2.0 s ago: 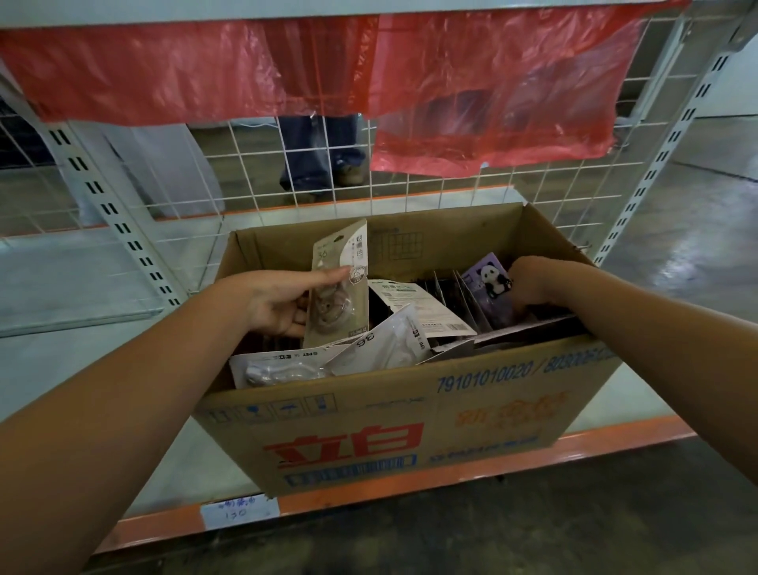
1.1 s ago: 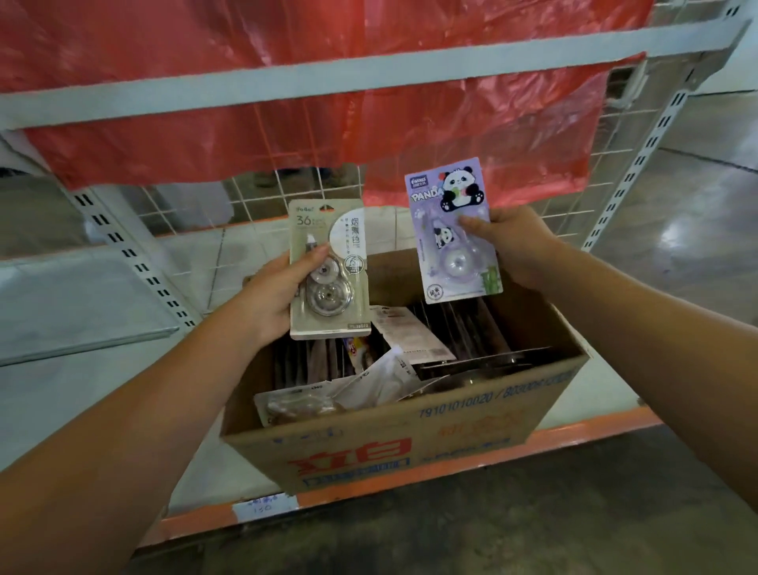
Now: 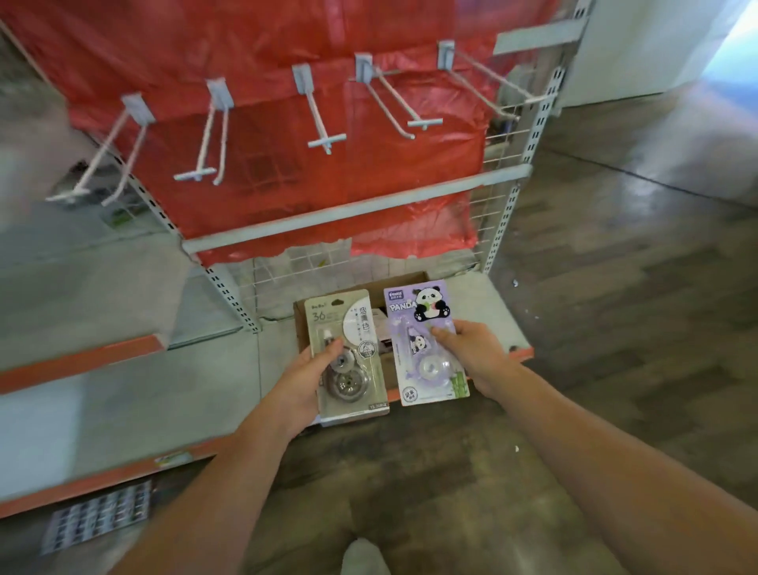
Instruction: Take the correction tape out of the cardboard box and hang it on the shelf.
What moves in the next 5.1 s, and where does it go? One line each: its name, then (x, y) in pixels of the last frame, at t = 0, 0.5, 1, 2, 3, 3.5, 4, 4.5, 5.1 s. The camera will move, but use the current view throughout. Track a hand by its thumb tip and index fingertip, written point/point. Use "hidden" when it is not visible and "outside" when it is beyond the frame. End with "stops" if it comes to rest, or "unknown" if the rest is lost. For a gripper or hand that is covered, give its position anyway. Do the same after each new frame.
olive-green correction tape pack: (347, 357) (221, 319) hidden outside outside outside outside outside outside
purple panda correction tape pack: (426, 343) (429, 270) (315, 112) outside outside outside outside outside outside
left hand: (344, 343)/(347, 341) (282, 269)/(293, 269) outside/(34, 36) outside outside outside outside outside outside
right hand: (428, 325)/(423, 336) (441, 239)/(440, 270) (293, 14)/(317, 72) outside outside outside outside outside outside

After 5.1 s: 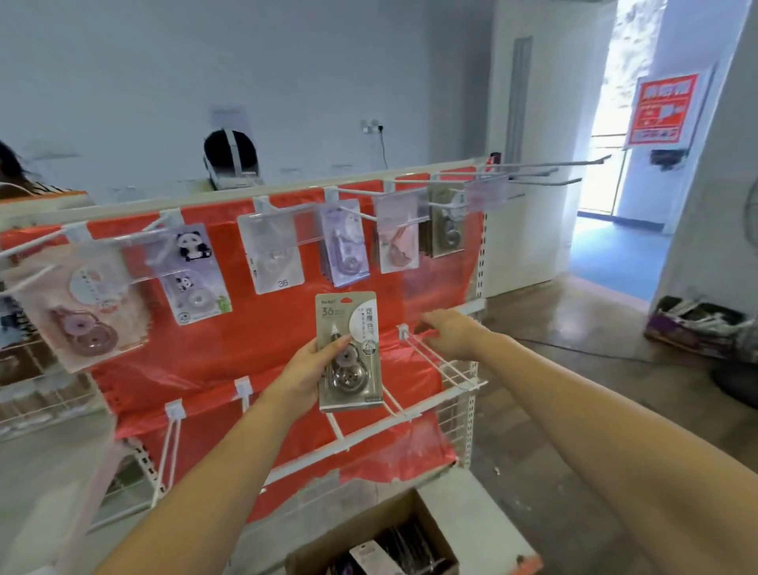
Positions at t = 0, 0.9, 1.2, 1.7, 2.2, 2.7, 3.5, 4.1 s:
olive-green correction tape pack: (349, 351) (538, 246) (541, 235) (524, 235) (476, 228) (454, 221) stops
left hand: (352, 342)/(354, 335) (547, 237)/(538, 233) (551, 221)/(543, 219) (532, 225)/(523, 225) (479, 219)/(474, 228) (464, 230)/(447, 242) (429, 324)/(398, 313) (386, 433)/(363, 423)
right hand: (424, 335)/(418, 330) (586, 279)/(577, 278) (595, 286)/(582, 280) (577, 294)/(565, 293) (521, 287)/(513, 288) (504, 281)/(495, 281) (469, 296)/(456, 287) (442, 388)/(431, 369)

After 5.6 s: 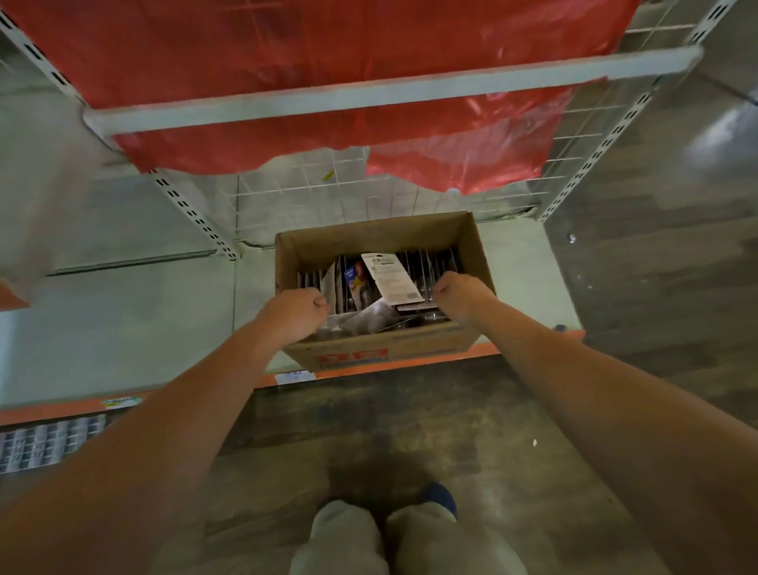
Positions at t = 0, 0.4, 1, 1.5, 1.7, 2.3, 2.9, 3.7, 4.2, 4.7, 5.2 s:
blue and white 36 correction tape pack: (356, 282) (356, 282) (356, 285) (349, 273) (346, 270) (345, 266) (320, 263) (321, 338) (263, 493) hidden hidden
pink correction tape pack: (392, 279) (385, 278) (375, 267) (380, 266) (384, 267) (391, 270) (399, 240) (415, 321) (590, 460) hidden hidden
left hand: (327, 302)/(323, 307) (347, 288)/(344, 295) (353, 278)/(347, 285) (333, 239)/(336, 241) (325, 237)/(333, 242) (339, 251)/(343, 247) (311, 245)/(317, 246) (310, 306)/(313, 317) (230, 385)/(258, 397) unknown
right hand: (439, 290)/(438, 292) (381, 286)/(397, 264) (373, 274)/(385, 265) (383, 253)/(389, 262) (385, 253)/(388, 252) (385, 253)/(388, 253) (409, 233)/(408, 232) (430, 304)/(425, 298) (614, 386)/(573, 366) unknown

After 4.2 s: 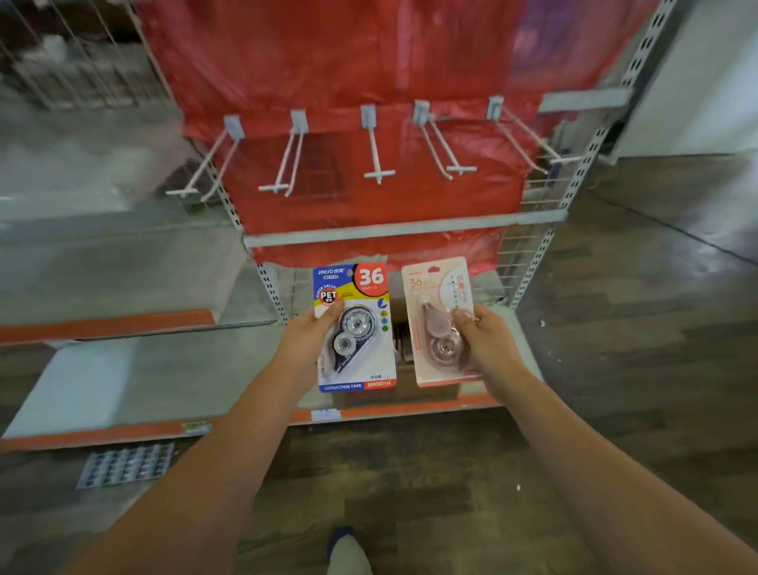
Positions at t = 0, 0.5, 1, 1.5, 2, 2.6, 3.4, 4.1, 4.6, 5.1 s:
blue and white 36 correction tape pack: (354, 327) (316, 216) (126, 51) outside outside outside (43, 67) (102, 99) (184, 59) (366, 16)
pink correction tape pack: (442, 321) (462, 211) (337, 58) outside outside outside outside outside stops
left hand: (345, 302)/(350, 312) (295, 172)/(306, 188) outside/(105, 7) outside outside outside (10, 22)/(42, 46) (75, 58)/(105, 82) (162, 16)/(179, 32) outside
right hand: (454, 308)/(447, 308) (481, 189)/(472, 192) (357, 25)/(347, 42) outside outside outside outside outside (262, 0)/(272, 13) outside

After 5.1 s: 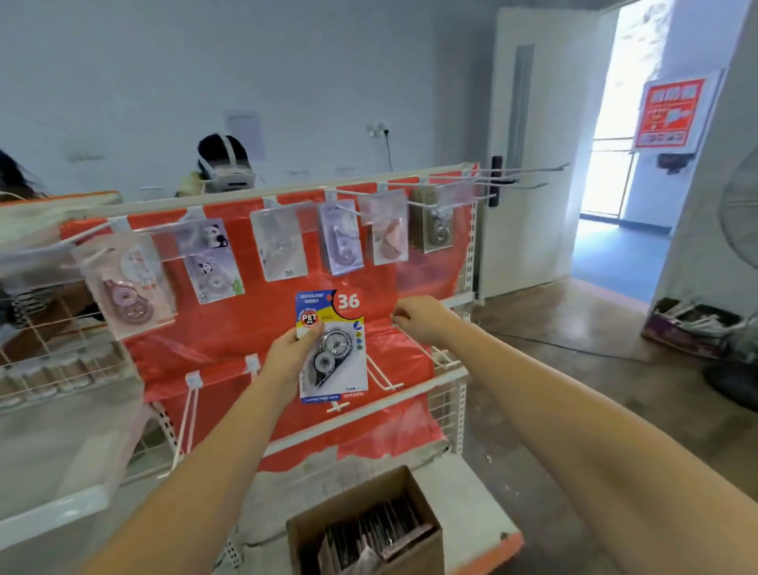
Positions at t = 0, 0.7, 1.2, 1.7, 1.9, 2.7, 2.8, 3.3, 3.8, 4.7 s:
blue and white 36 correction tape pack: (332, 346) (483, 309) (526, 256) (538, 228) (532, 230) (528, 226) (526, 225) (521, 224) (496, 222) (468, 213)
left hand: (324, 325)/(327, 330) (483, 290)/(485, 292) (528, 238)/(529, 241) (549, 209)/(549, 212) (540, 214)/(545, 216) (543, 209)/(545, 211) (540, 208)/(544, 210) (536, 206)/(538, 208) (509, 206)/(511, 211) (476, 202)/(476, 211)
right hand: (399, 316)/(398, 318) (533, 290)/(539, 297) (571, 250)/(567, 254) (561, 231)/(557, 235) (549, 230)/(545, 234) (532, 237)/(536, 243) (534, 237)/(533, 242) (539, 241)/(537, 247) (529, 241)/(521, 246) (510, 237)/(511, 244)

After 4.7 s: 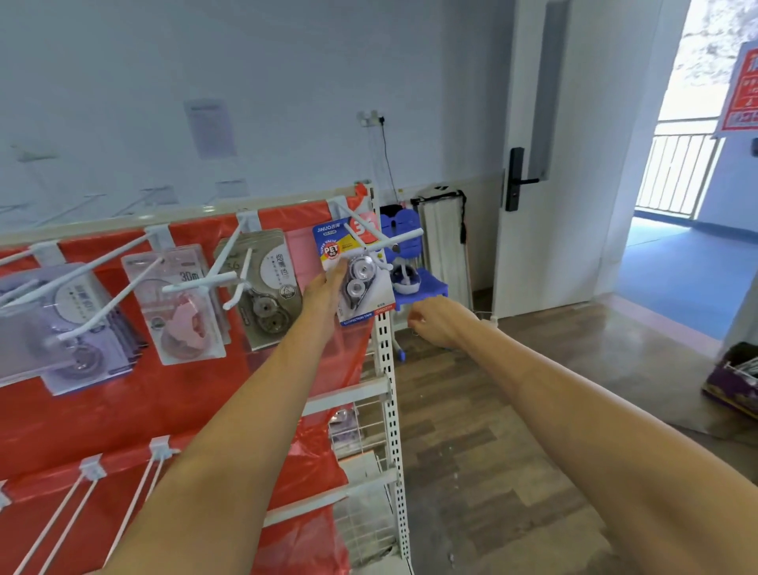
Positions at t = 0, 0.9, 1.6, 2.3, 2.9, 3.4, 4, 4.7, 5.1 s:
left hand: (346, 259)/(351, 273) (222, 477)/(200, 466) outside outside outside outside outside outside outside
right hand: (412, 319)/(417, 329) (292, 433)/(296, 427) outside outside outside outside outside outside outside

